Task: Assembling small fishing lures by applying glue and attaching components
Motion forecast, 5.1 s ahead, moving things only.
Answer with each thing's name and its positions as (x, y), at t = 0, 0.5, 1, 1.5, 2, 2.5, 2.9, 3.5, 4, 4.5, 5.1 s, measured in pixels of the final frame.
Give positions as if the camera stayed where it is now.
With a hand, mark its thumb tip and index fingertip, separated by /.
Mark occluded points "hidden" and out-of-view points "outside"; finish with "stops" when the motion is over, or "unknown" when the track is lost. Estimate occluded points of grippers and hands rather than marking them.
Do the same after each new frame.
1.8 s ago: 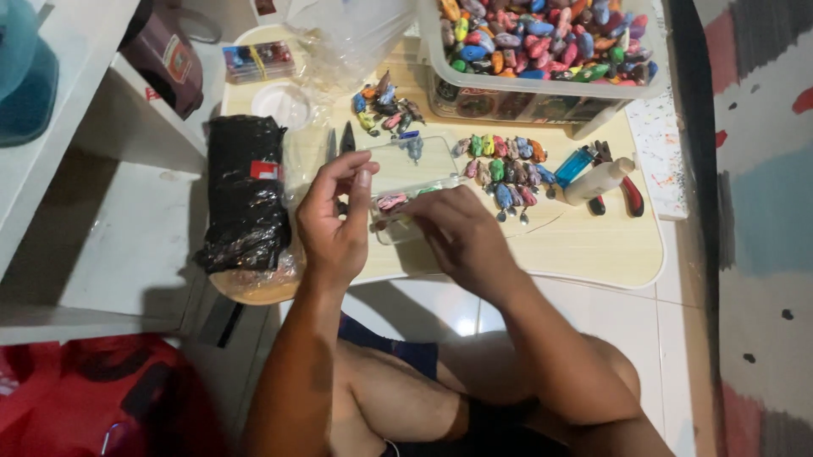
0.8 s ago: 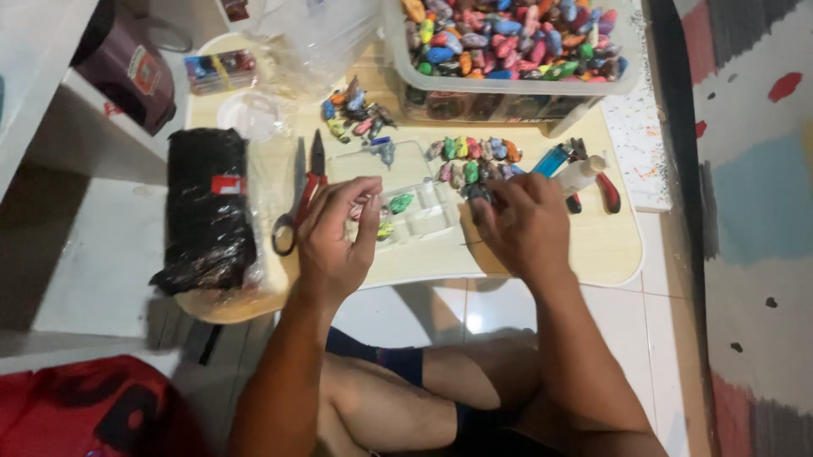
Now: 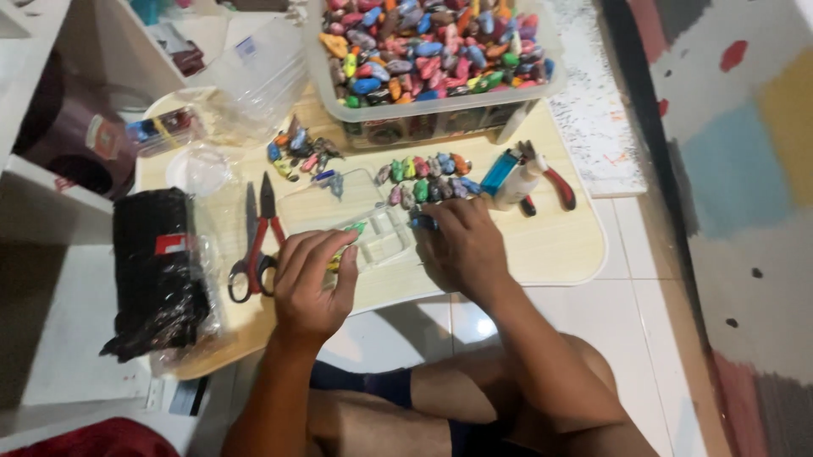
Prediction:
white glue bottle: (518, 183) (518, 183) (518, 183) (518, 183) (518, 183) (520, 194) (481, 228) (511, 197) stops
blue fishing lure: (424, 222) (440, 219) (448, 221) (397, 262) (399, 262) (400, 264) (399, 262) (400, 264) (402, 262) (394, 260) (402, 264)
left hand: (354, 244)/(355, 236) (402, 266)/(400, 248) (410, 269)/(407, 247) (393, 278)/(392, 251) (398, 272)/(397, 251) (397, 273)/(397, 252) (395, 272)/(395, 251) (397, 273)/(395, 253) (399, 274)/(397, 254) stops
right hand: (425, 230)/(422, 209) (441, 225)/(433, 207) (441, 227)/(441, 211) (406, 273)/(407, 254) (511, 189)/(521, 186) (547, 177)/(567, 153) (524, 195)/(525, 174) (515, 194)/(529, 175) (504, 258)/(491, 211) (407, 270)/(398, 268) (405, 273)/(401, 254)

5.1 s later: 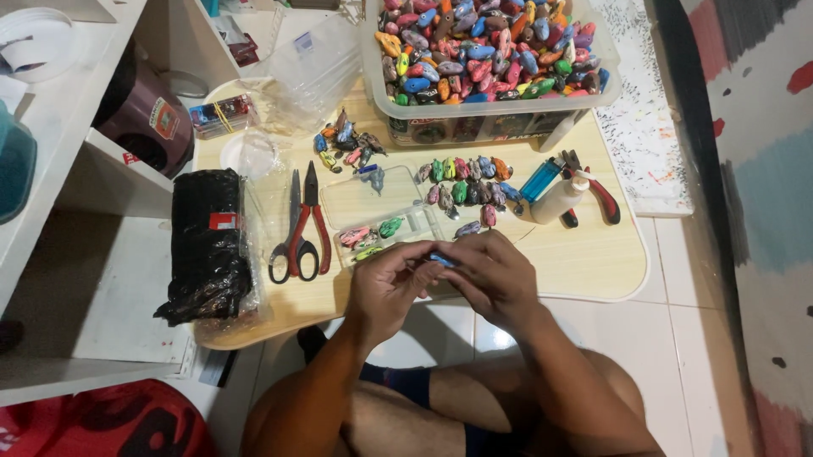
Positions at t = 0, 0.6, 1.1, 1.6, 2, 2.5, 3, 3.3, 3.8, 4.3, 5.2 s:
blue fishing lure: (441, 259) (446, 259) (444, 259) (449, 260) (447, 266) (456, 246) (365, 253) (355, 258) (338, 265) stops
pale purple fishing lure: (467, 230) (467, 230) (467, 230) (467, 230) (467, 230) (467, 230) (467, 230) (467, 230) (463, 226) (469, 236) (429, 252)
left hand: (435, 267)/(439, 252) (438, 267)/(440, 251) (440, 266)/(442, 253) (432, 261)/(444, 251) (438, 271)/(455, 275) (360, 245)/(352, 231) (346, 247)/(348, 234) (343, 246)/(347, 232) (347, 238)/(346, 221) (417, 258)/(408, 233) (425, 258)/(432, 246)
right hand: (442, 268)/(440, 249) (445, 265)/(445, 247) (442, 265)/(441, 256) (447, 269)/(460, 251) (456, 287)/(455, 275) (471, 252)/(476, 235) (389, 257)/(395, 242) (358, 254)/(364, 250) (470, 232)/(458, 210) (460, 245)/(474, 227) (435, 263)/(438, 244)

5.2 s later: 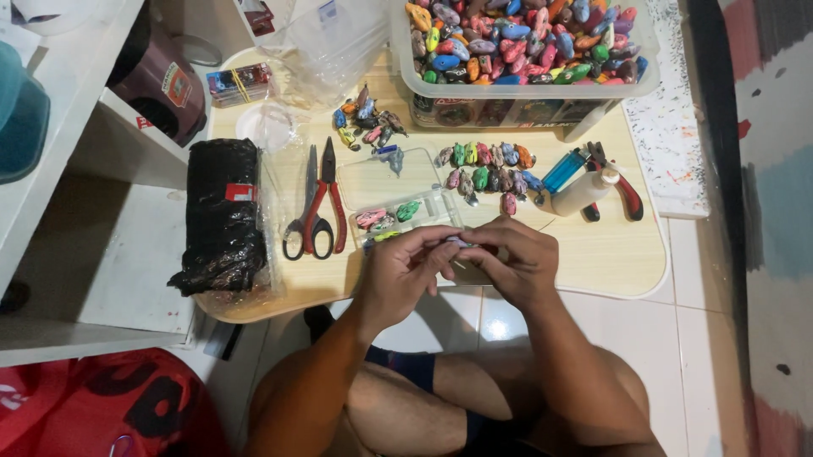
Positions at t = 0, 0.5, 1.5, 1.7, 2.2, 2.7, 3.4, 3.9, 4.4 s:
left hand: (451, 246)/(458, 235) (447, 245)/(456, 234) (450, 248)/(451, 221) (444, 242)/(459, 231) (444, 240)/(457, 239) (442, 241)/(454, 243) (442, 242)/(455, 239) (451, 247)/(449, 217) (447, 248)/(447, 212)

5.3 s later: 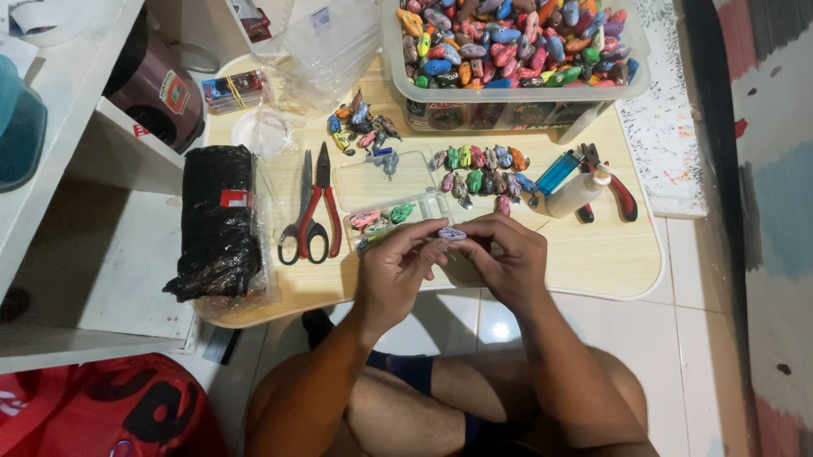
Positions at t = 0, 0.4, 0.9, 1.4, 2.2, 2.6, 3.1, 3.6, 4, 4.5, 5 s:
pale purple fishing lure: (452, 234) (452, 234) (452, 236) (454, 237) (431, 214) (424, 215) (416, 216) (407, 217) stops
pink fishing lure: (502, 204) (502, 204) (502, 204) (502, 204) hidden hidden hidden hidden (473, 228) (450, 248) (446, 243)
left hand: (439, 242)/(445, 224) (439, 244)/(444, 223) (441, 244)/(445, 228) (443, 245)/(449, 231) (358, 206)/(348, 181) (382, 204)/(381, 186) (380, 205)/(383, 187) (378, 205)/(379, 186) (463, 260)/(447, 224) (453, 254)/(445, 236) (446, 251)/(451, 235)
right hand: (453, 240)/(460, 227) (451, 243)/(457, 219) (454, 243)/(455, 227) (460, 240)/(457, 226) (446, 218)/(446, 211) (432, 207)/(425, 208) (441, 218)/(431, 203) (495, 208)/(502, 188) (470, 235)/(476, 217) (459, 235)/(459, 233) (453, 257)/(452, 235)

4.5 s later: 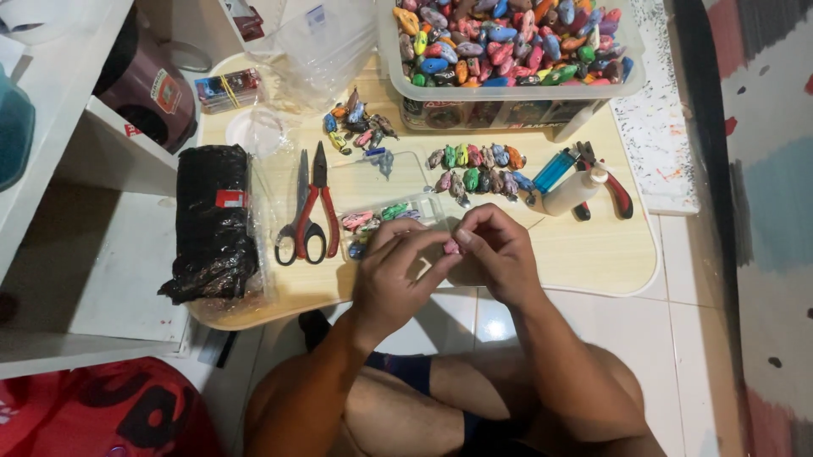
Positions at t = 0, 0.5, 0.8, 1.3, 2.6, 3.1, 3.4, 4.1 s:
left hand: (454, 254)/(445, 235) (447, 250)/(451, 234) (444, 248)/(449, 241) (439, 247)/(446, 236) stops
right hand: (459, 234)/(458, 233) (453, 257)/(453, 234) (445, 255)/(445, 242) (439, 250)/(444, 239) (446, 244)/(459, 222) stops

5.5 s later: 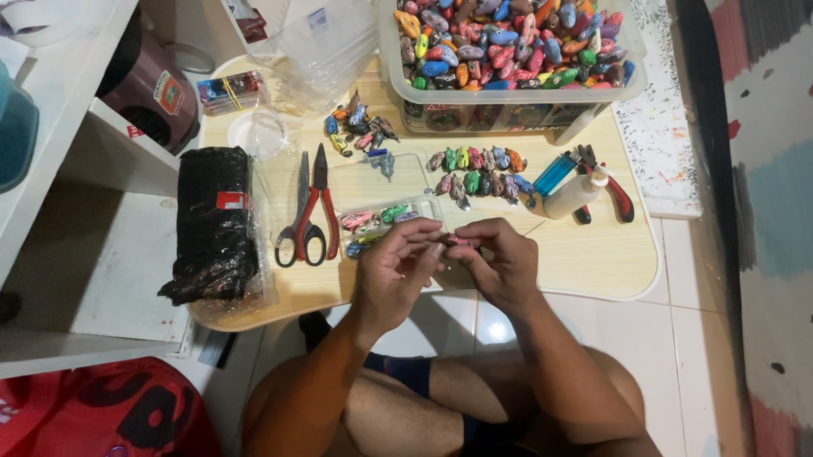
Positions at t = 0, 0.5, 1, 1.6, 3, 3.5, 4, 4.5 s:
pink fishing lure: (451, 239) (447, 236) (448, 236) (429, 227) (414, 244) (407, 235) (418, 233) (418, 233)
left hand: (439, 248)/(440, 225) (446, 252)/(449, 229) (438, 245)/(441, 224) (358, 204)/(352, 182) (382, 236)/(401, 219) (383, 237)/(402, 219) (383, 234)/(404, 218) (424, 255)/(427, 253)
right hand: (451, 249)/(457, 229) (452, 247)/(459, 231) (453, 244)/(459, 227) (441, 231)/(439, 217) (412, 255)/(418, 249) (414, 254)/(416, 243) (508, 214)/(507, 215) (584, 188)/(588, 182)

